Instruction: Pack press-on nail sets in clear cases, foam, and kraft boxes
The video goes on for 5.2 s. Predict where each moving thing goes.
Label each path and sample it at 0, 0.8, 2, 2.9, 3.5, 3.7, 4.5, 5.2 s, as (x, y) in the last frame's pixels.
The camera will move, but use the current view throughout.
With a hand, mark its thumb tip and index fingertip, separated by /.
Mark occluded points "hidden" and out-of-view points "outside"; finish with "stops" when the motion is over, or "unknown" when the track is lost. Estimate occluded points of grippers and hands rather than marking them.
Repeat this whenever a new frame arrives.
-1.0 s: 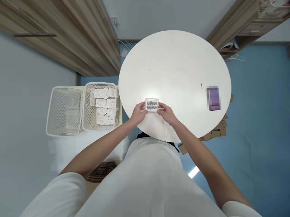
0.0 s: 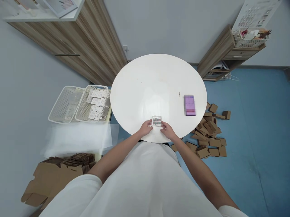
clear press-on nail case: (157, 121) (155, 123) (155, 123) (155, 125) (147, 136) (147, 136) (152, 123) hidden
white foam wrapping sheet: (156, 116) (155, 119) (156, 115) (156, 114) (151, 122) (151, 122) (154, 114) (154, 114)
left hand: (152, 128)/(154, 120) (145, 136)/(147, 130) (143, 124)/(143, 123) (152, 131)/(154, 125) (147, 140)/(147, 134) (147, 137)/(147, 132) (148, 121)/(148, 121) (149, 130)/(153, 123)
right hand: (162, 130)/(161, 121) (159, 132)/(157, 133) (166, 129)/(166, 125) (158, 132)/(158, 128) (153, 140)/(153, 137) (153, 138)/(154, 135) (159, 123)/(157, 121) (154, 132)/(153, 126)

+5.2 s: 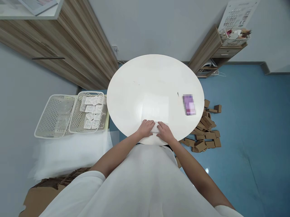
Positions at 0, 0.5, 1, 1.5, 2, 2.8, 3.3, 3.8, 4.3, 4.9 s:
white foam wrapping sheet: (155, 117) (153, 124) (154, 120) (153, 119) (154, 121) (153, 121) (150, 120) (148, 121) (143, 124) (148, 127)
left hand: (152, 134)/(155, 126) (152, 139)/(152, 135) (147, 124)/(147, 123) (145, 121)/(143, 121) (143, 119)/(140, 114) (154, 139)/(161, 127) (152, 138)/(158, 126) (144, 133)/(139, 123) (138, 131)/(137, 131) (148, 134)/(150, 133)
right hand: (158, 135)/(156, 129) (156, 139)/(156, 134) (159, 125)/(158, 122) (162, 122)/(160, 119) (168, 124)/(168, 119) (163, 123)/(164, 123) (159, 123)/(157, 121) (156, 129)/(154, 121) (150, 136)/(148, 128) (150, 134)/(149, 129)

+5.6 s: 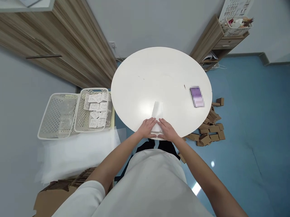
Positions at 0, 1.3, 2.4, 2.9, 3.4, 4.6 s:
white foam wrapping sheet: (157, 122) (158, 118) (158, 118) (148, 114) (123, 104) (121, 101)
left hand: (156, 135)/(158, 121) (153, 122)/(151, 119) (155, 126)/(151, 118) (146, 122)/(144, 114) (124, 112)/(119, 105) (123, 114)/(117, 108)
right hand: (159, 135)/(157, 122) (162, 120)/(163, 119) (162, 126)/(163, 118) (153, 118)/(153, 113) (123, 106)/(126, 101) (134, 111)/(137, 106)

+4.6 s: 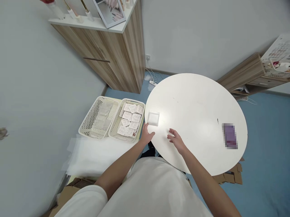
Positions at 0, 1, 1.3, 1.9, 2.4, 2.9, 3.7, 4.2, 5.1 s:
kraft cardboard mailer box: (66, 198) (66, 198) (66, 198) (101, 181) (105, 179) (102, 179) (95, 181) (108, 170) (158, 127)
left hand: (153, 132)/(147, 123) (139, 192)/(138, 183) outside/(110, 216) outside outside outside outside outside (160, 179)/(154, 167)
right hand: (168, 135)/(169, 129) (159, 175)/(155, 168) unknown

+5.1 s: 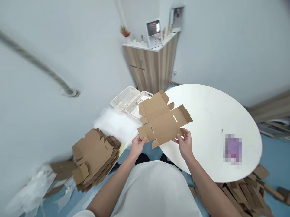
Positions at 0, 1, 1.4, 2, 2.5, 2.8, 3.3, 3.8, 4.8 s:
kraft cardboard mailer box: (162, 119) (189, 137) (194, 136) (195, 134) (194, 134) (193, 133) (193, 133) (186, 135) (185, 140)
left hand: (146, 137)/(146, 133) (168, 137)/(169, 137) (175, 136)/(173, 127) (177, 151)/(182, 146) (180, 149)/(183, 137) (181, 147)/(185, 132) (180, 144)/(186, 133) (167, 140)/(165, 127) (167, 140)/(170, 137)
right hand: (178, 135)/(182, 130) (201, 158)/(205, 158) (210, 156)/(204, 157) (208, 135)/(209, 132) (204, 135)/(201, 135) (204, 136)/(200, 137) (192, 151)/(196, 136) (186, 154)/(191, 139) (178, 155)/(188, 141)

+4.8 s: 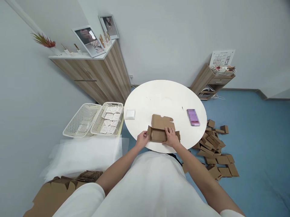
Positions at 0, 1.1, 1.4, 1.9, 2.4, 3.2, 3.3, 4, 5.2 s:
kraft cardboard mailer box: (162, 128) (160, 131) (160, 130) (159, 130) (162, 129) (163, 129) (163, 129) (163, 128) (167, 124)
left hand: (149, 136)/(150, 133) (148, 137)/(148, 134) (149, 137)/(149, 134) (152, 146)/(152, 126) (155, 144)/(154, 125) (157, 144)/(155, 127) (157, 144)/(156, 127) (158, 144)/(156, 127) (157, 137)/(157, 131)

